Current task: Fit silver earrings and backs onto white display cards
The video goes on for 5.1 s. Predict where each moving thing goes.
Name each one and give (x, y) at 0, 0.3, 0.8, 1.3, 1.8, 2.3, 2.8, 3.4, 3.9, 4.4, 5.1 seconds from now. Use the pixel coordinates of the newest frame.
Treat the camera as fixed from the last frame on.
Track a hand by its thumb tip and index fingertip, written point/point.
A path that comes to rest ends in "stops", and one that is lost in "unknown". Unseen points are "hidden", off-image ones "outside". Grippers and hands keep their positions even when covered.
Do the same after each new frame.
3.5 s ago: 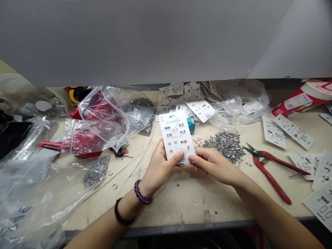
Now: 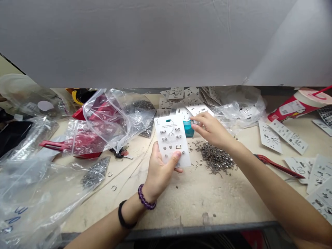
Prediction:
white card of silver stud earrings: (172, 141) (170, 139) (172, 140) (172, 142) (176, 143) (182, 146) (186, 149) (188, 152) (191, 149) stops
red-handled pliers: (267, 162) (267, 162) (267, 162) (267, 162) (267, 162) (290, 160) (229, 168) (225, 176) (227, 179) (227, 176) (231, 177)
white card with small dark earrings: (200, 110) (200, 110) (204, 111) (203, 111) (207, 116) stops
left hand: (182, 150)/(171, 142) (179, 148)/(168, 139) (181, 149)/(171, 142) (182, 150)/(171, 141) (186, 153)/(174, 141) (190, 157)/(179, 145) (187, 163)/(182, 151) (185, 164)/(183, 151) (182, 163)/(188, 152) (181, 161)/(187, 151) (184, 164)/(189, 151)
right hand: (193, 125)/(189, 120) (188, 126)/(187, 124) (192, 119)/(193, 124) (194, 124)/(197, 129) (262, 159)/(282, 120) (288, 174)/(322, 136) (238, 193)/(240, 140) (230, 198)/(234, 156) (229, 197)/(232, 163) (231, 192)/(238, 173) (242, 195)/(231, 172)

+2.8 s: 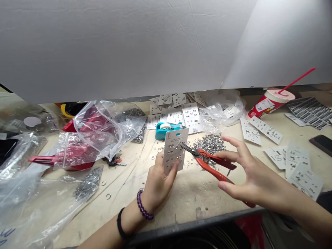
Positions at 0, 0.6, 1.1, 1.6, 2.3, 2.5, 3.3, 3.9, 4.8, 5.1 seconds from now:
white card of silver stud earrings: (175, 150) (177, 152) (180, 149) (181, 149) (180, 150) (180, 152) (181, 150) (183, 150) (177, 155) (178, 155)
red-handled pliers: (206, 160) (207, 169) (208, 171) (209, 168) (211, 169) (212, 169) (211, 171) (212, 173) (246, 144) (240, 144)
left hand: (176, 163)/(172, 153) (175, 164)/(172, 152) (172, 163)/(177, 152) (171, 162)/(176, 151) (174, 164)/(177, 151) (176, 164)/(177, 151) (172, 162)/(178, 153) (174, 163)/(178, 152) (181, 164)/(176, 150) (182, 164)/(177, 149)
right hand: (218, 182)/(219, 137) (214, 189)/(217, 152) (213, 187)/(215, 157) (215, 183)/(220, 166) (222, 184)/(215, 166) (223, 182)/(218, 168) (222, 180)/(219, 172) (224, 187)/(226, 174) (241, 149)/(260, 143) (235, 142)/(234, 140)

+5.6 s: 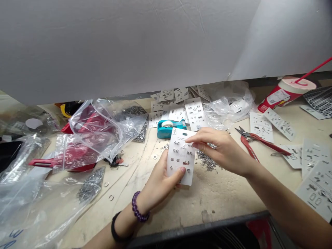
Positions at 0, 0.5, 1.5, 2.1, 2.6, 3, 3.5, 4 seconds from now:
white card of silver stud earrings: (181, 156) (185, 178) (180, 190) (181, 188) (184, 188) (184, 188) stops
left hand: (185, 166)/(179, 149) (187, 181)/(189, 168) (180, 178)/(176, 180) (184, 179)/(181, 177) (182, 177)/(181, 181) (183, 180)/(181, 182) (183, 180)/(178, 186) (183, 181)/(179, 187)
right hand: (195, 143)/(185, 142) (195, 160)/(175, 155) (189, 176)/(176, 168) (191, 178)/(180, 165) (191, 179)/(187, 172) (193, 177)/(192, 180) (192, 178)/(190, 179) (194, 180)/(195, 185)

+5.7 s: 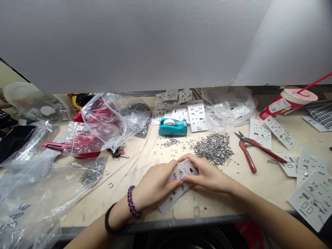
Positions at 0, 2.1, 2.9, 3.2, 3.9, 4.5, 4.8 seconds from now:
white earring card with oblong hoops: (312, 199) hidden (160, 141) (161, 143) (162, 143) stops
white card with small dark earrings: (197, 116) (197, 116) (197, 116) (197, 116) (193, 114) (196, 124) (196, 124)
left hand: (183, 180)/(181, 166) (178, 158)/(199, 158) (156, 138)/(163, 135) (156, 139)/(164, 137) (157, 139)/(166, 137) (158, 139)/(167, 138) (160, 140)/(167, 138)

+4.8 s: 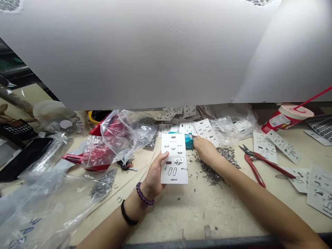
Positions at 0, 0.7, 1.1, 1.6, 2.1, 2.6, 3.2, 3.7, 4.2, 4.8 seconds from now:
white earring card with oblong hoops: (174, 158) (165, 179) (178, 173) (184, 178) (185, 178) (187, 179) (186, 183) (186, 184) (186, 181) (185, 179)
red-handled pliers: (256, 160) (256, 160) (256, 160) (256, 160) (240, 170) (222, 180) (207, 177) (206, 178) (206, 176) (216, 195)
left hand: (169, 153)/(175, 151) (186, 170)/(196, 188) (171, 150)/(187, 155) (180, 161)/(182, 158) (179, 170)/(182, 155) (180, 169)/(182, 150) (180, 171)/(182, 151) (180, 171)/(181, 150) (180, 171)/(180, 149) (178, 169)/(178, 150)

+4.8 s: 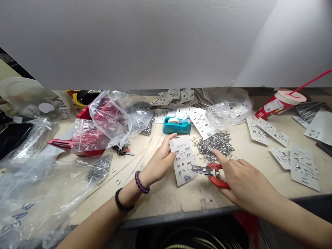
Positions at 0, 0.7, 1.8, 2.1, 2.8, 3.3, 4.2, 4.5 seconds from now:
white earring card with oblong hoops: (184, 160) (183, 161) (183, 160) (183, 161) (185, 156) (187, 154) (182, 152) (183, 152)
red-handled pliers: (213, 173) (206, 173) (208, 172) (221, 169) (260, 162) stops
left hand: (176, 152)/(177, 134) (177, 152)/(177, 135) (177, 152)/(178, 136) (176, 151)/(176, 135) (177, 146)/(179, 136) (178, 144)/(179, 140) (182, 153)/(182, 143) (184, 150)/(183, 143)
right hand: (219, 178)/(215, 151) (219, 171)/(203, 157) (220, 170)/(207, 152) unknown

